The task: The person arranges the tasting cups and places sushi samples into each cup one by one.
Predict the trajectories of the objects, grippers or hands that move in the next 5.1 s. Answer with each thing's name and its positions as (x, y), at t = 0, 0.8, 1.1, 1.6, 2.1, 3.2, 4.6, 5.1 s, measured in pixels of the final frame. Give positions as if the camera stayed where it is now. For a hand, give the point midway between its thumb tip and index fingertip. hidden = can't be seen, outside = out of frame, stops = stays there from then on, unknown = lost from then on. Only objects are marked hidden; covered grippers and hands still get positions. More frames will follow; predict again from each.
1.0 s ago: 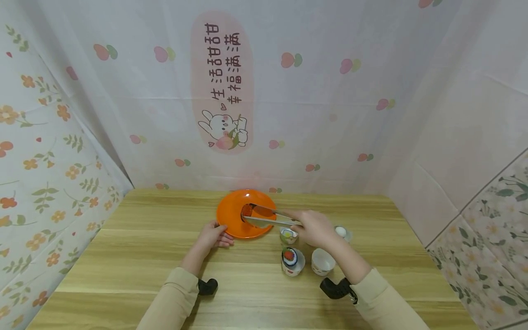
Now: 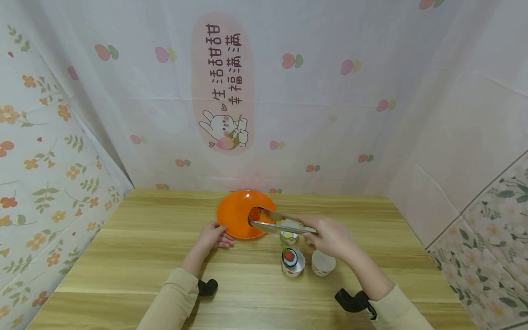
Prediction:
metal tongs: (282, 223) (299, 228) (307, 231) (319, 235) (332, 239) (362, 260) (369, 269) (369, 271)
red roe sushi piece: (255, 215) (268, 219) (274, 221) (284, 226) (293, 230) (317, 247) (326, 258) (320, 260)
right hand: (301, 228) (319, 234) (327, 237) (341, 242) (353, 247) (381, 265) (388, 278) (388, 280)

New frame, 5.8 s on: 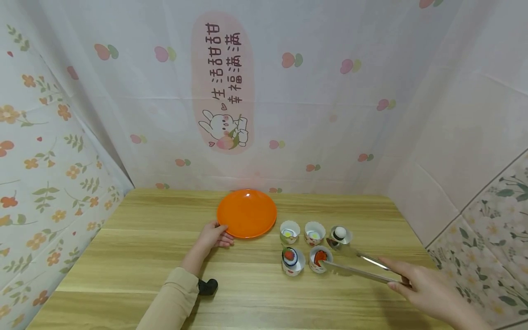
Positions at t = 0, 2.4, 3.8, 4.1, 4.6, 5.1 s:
metal tongs: (365, 267) (375, 222) (373, 229) (371, 231) stops
right hand: (384, 273) (395, 235) (389, 244) (387, 245) stops

